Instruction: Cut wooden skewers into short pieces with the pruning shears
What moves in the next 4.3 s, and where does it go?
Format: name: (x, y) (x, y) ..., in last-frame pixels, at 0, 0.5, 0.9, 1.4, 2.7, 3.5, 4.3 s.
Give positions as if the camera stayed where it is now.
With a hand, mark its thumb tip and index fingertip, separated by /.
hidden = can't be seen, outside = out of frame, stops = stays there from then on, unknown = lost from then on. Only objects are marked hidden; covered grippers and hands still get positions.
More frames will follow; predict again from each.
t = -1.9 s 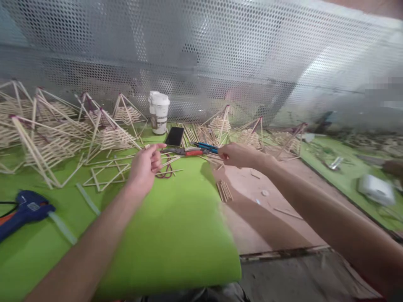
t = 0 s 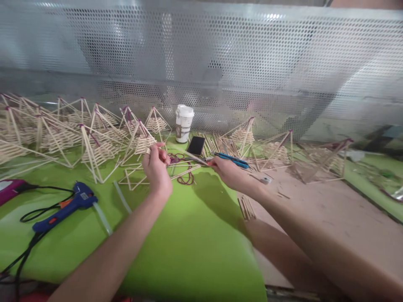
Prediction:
red-handled pruning shears: (214, 164) (214, 164) (214, 164) (214, 164) (222, 154) (229, 174) (226, 175)
bundle of short skewer pieces: (150, 152) (197, 173) (212, 195) (214, 196) (196, 171) stops
wooden skewer: (196, 158) (197, 156) (226, 164) (227, 165) (197, 147) (206, 153) (203, 155)
left hand: (157, 146)/(166, 147) (206, 163)/(213, 166) (225, 187)/(236, 192) (227, 191)/(238, 199) (205, 165)/(209, 174) (208, 172)/(211, 180) (206, 173)/(208, 180)
right hand: (214, 167)/(213, 171) (213, 172)/(219, 177) (217, 168)/(221, 178) (215, 172)/(219, 183) (223, 154)/(225, 162) (232, 176)/(230, 182) (226, 182)/(230, 179)

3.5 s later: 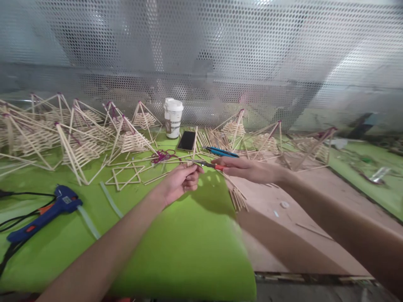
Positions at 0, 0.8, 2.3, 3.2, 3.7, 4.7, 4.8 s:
wooden skewer: (195, 147) (193, 149) (200, 143) (200, 147) (202, 155) hidden hidden
left hand: (197, 166)/(201, 175) (196, 167)/(198, 174) (200, 169)/(205, 176) (201, 171)/(208, 177) (201, 176)/(206, 183) (198, 179)/(201, 183) (198, 179)/(202, 184)
right hand: (221, 169)/(220, 175) (216, 176)/(220, 173) (227, 177)/(223, 171) (226, 178)/(226, 177) (219, 185)/(230, 184) (217, 187)/(224, 185) (218, 184)/(225, 182)

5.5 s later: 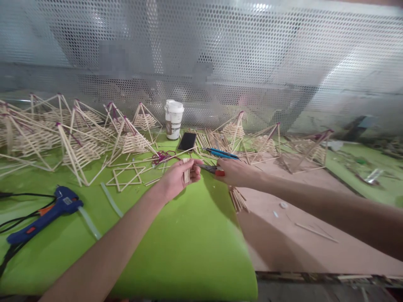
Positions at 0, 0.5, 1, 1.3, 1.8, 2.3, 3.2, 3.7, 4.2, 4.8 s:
red-handled pruning shears: (217, 171) (224, 175) (224, 175) (224, 175) (224, 175) (224, 175) (224, 175) (220, 174) (230, 163) (224, 167)
shorter wooden skewer: hidden hidden hidden (202, 121) (203, 168) (197, 166) (197, 165) stops
left hand: (193, 163)/(202, 164) (192, 160)/(202, 160) (188, 158)/(198, 158) (184, 158)/(193, 158) (198, 167)/(209, 168) (200, 167)/(213, 168) (200, 168)/(210, 171) (200, 166)/(209, 169) (197, 165)/(204, 169) (198, 170)/(205, 172)
right hand: (216, 174)/(220, 171) (211, 159)/(215, 158) (199, 135)/(201, 130) (202, 122)/(203, 122) (198, 155)/(204, 158) (193, 153)/(200, 159) (202, 148)/(206, 155) (223, 178)/(225, 180) (238, 164)/(228, 164) (232, 170)/(225, 173)

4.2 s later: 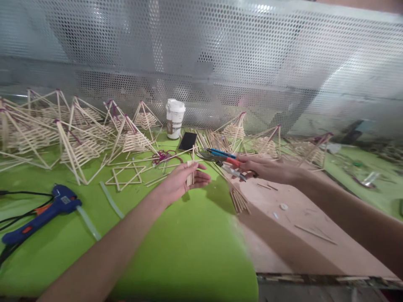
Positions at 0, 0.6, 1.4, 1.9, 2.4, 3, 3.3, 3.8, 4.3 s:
red-handled pruning shears: (231, 164) (225, 168) (227, 169) (228, 169) (227, 170) (228, 171) (228, 171) (225, 179) (225, 170)
left hand: (198, 166)/(206, 169) (199, 170)/(207, 173) (200, 170)/(208, 173) (200, 170)/(208, 173) (199, 171)/(207, 174) (200, 171)/(208, 174) (199, 172)/(207, 174) (199, 176)/(203, 184) (198, 174)/(202, 183)
right hand: (240, 165)/(229, 165) (234, 171)/(227, 174) (232, 175)/(237, 178) (232, 174)/(236, 179) (231, 177)/(231, 180) (232, 177)/(237, 181) (230, 177)/(237, 179) (230, 195)/(236, 190) (228, 185)/(232, 184)

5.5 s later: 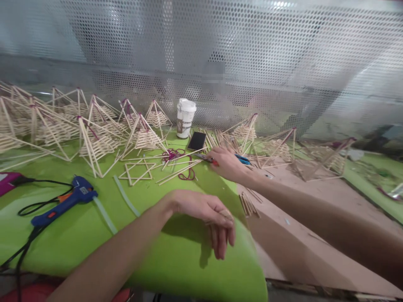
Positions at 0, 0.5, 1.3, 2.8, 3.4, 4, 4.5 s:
bundle of short skewer pieces: (227, 218) (222, 212) (216, 182) (202, 176) (202, 178) (204, 176) (199, 167)
long wooden skewer: (179, 172) (177, 173) (219, 142) (213, 152) (216, 152) (216, 152) (205, 148)
left hand: (241, 229)/(230, 248) (240, 220)/(229, 241) (217, 181)/(220, 193) (212, 169)/(219, 173) (216, 173)/(223, 177) (216, 173)/(220, 179) (207, 166)/(212, 171)
right hand: (214, 165)/(206, 160) (186, 169)/(185, 171) (213, 145)/(211, 151) (205, 158)/(210, 161) (206, 166)/(207, 169) (206, 165)/(207, 167) (227, 164)/(226, 161)

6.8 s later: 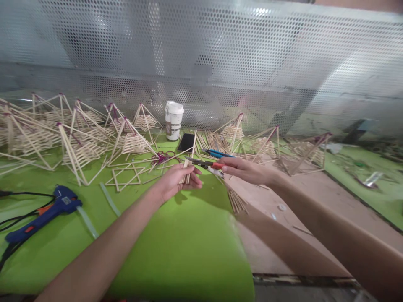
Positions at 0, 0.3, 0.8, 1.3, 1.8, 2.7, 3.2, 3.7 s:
left hand: (194, 170)/(201, 174) (194, 170)/(200, 174) (194, 170)/(200, 174) (194, 170)/(199, 175) (190, 168)/(195, 173) (193, 175)/(197, 182) (195, 170)/(199, 176) (199, 169)/(208, 175)

